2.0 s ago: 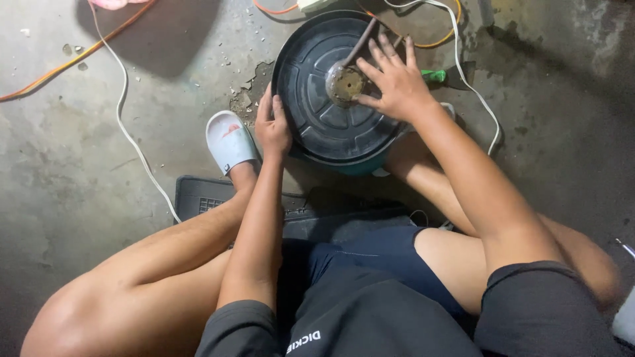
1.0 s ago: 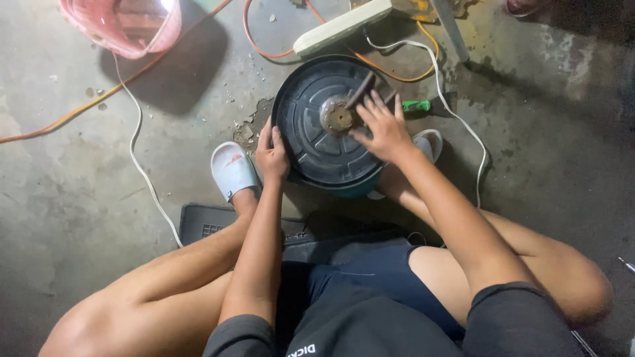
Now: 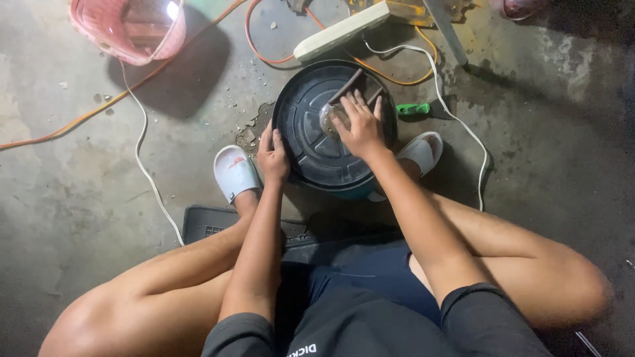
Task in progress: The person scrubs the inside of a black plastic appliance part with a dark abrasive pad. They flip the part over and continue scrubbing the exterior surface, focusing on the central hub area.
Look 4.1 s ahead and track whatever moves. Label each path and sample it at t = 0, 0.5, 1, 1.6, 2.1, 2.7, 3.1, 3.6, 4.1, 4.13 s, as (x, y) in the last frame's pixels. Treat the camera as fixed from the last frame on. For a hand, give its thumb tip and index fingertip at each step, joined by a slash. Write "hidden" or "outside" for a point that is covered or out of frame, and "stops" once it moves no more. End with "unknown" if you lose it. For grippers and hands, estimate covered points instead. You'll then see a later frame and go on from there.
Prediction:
dark abrasive pad: (355, 91) (350, 107) (347, 104) (345, 104) (341, 103) (339, 103) (327, 107) (336, 101) (345, 115) (344, 115)
right hand: (332, 117)/(341, 99) (321, 128)/(337, 109) (305, 129)/(332, 109) (313, 118)/(336, 110) (305, 124)/(326, 116) (301, 119)/(322, 113) (300, 135)/(317, 128) (314, 111)/(333, 111) (329, 117)/(348, 121) (328, 116)/(346, 119)

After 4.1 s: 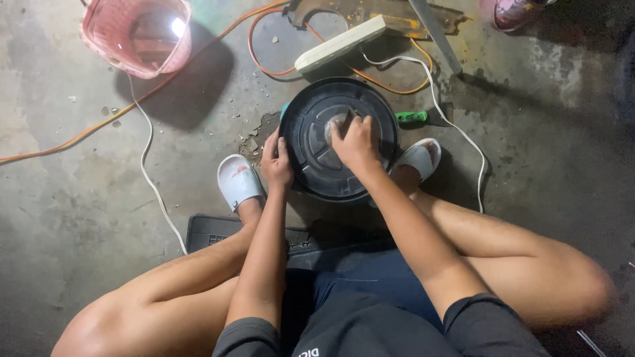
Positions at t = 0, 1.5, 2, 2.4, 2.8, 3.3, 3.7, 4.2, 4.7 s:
right hand: (333, 123)/(351, 127) (331, 143)/(354, 135) (326, 133)/(351, 123) (328, 135)/(349, 122) (326, 136)/(350, 117) (329, 144)/(352, 126) (329, 148)/(353, 129) (326, 141)/(351, 122) (322, 132)/(347, 114)

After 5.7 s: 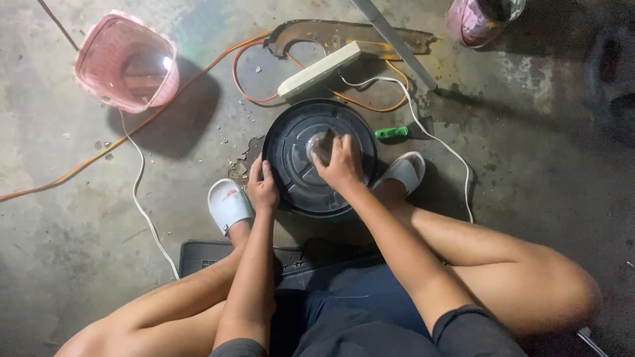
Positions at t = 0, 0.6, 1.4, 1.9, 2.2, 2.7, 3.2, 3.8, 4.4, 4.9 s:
dark abrasive pad: (326, 145) (328, 146) (330, 146) (325, 138) (329, 146) (328, 143) (337, 143) (347, 142) (347, 150) (352, 151)
right hand: (313, 156)/(333, 139) (316, 160)/(336, 143) (319, 161)/(336, 146) (313, 149)/(331, 139) (316, 158)/(334, 146) (315, 154)/(334, 141) (321, 167)/(339, 140) (327, 181)/(341, 145) (323, 185)/(341, 156) (319, 178)/(345, 153)

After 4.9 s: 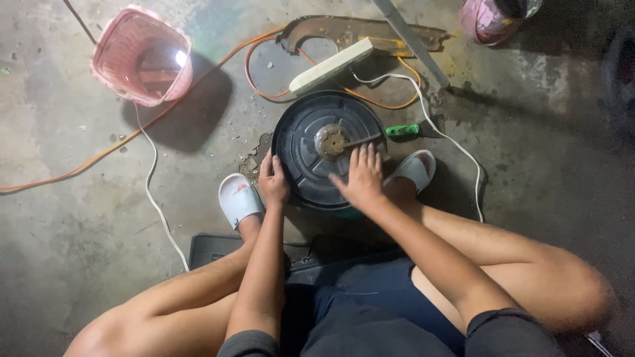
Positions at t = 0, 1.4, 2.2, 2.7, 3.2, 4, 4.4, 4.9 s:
dark abrasive pad: (362, 148) (358, 164) (351, 172) (358, 155) (360, 148) (355, 151) (354, 156) (359, 140)
right hand: (329, 174)/(355, 150) (318, 201)/(348, 168) (315, 208)/(343, 178) (326, 180)/(352, 157) (325, 172)/(352, 151) (321, 179)/(346, 157) (322, 187)/(346, 163) (337, 173)/(353, 148)

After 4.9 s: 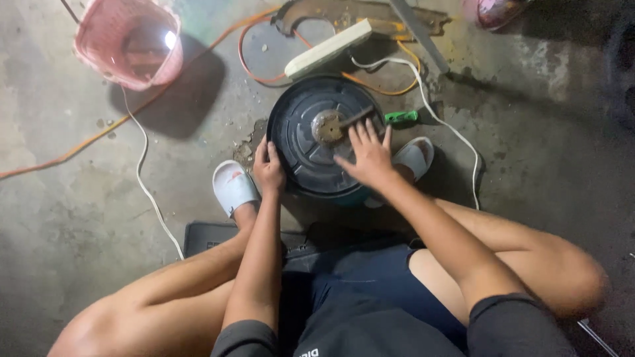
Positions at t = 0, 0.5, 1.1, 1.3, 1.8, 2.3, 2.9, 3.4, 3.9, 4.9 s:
dark abrasive pad: (357, 123) (362, 139) (358, 144) (356, 141) (358, 139) (339, 138) (339, 147) (340, 143) (340, 144) (337, 147)
round black plastic appliance part: (325, 136) (325, 132) (329, 135) (331, 137) (333, 144) (335, 146) (333, 150) (329, 154) (332, 146) (335, 141)
left hand: (269, 143)/(267, 132) (269, 144)/(266, 132) (273, 147)/(271, 136) (275, 147)/(271, 136) (282, 171)/(270, 161) (287, 167)/(267, 151) (304, 149)/(293, 130) (306, 153)/(290, 133) (312, 174)/(293, 127) (308, 175)/(296, 125)
right hand: (335, 157)/(351, 131) (344, 181)/(355, 146) (351, 166)/(351, 145) (354, 154)/(354, 147) (356, 153)/(362, 145) (338, 163)/(330, 142) (312, 181)/(330, 146) (316, 168)/(334, 137) (312, 171)/(332, 143) (310, 174)/(333, 144)

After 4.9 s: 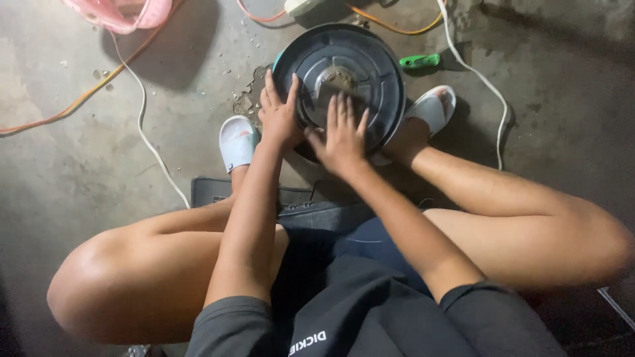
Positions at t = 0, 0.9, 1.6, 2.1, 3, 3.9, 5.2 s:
dark abrasive pad: (337, 102) (344, 96) (337, 88) (334, 107) (339, 96) (345, 96) (344, 93)
right hand: (306, 133)/(333, 98) (308, 123)/(337, 91) (309, 116)/(330, 82) (302, 140)/(326, 104) (309, 126)/(337, 96) (313, 123)/(342, 96) (313, 114)/(344, 89)

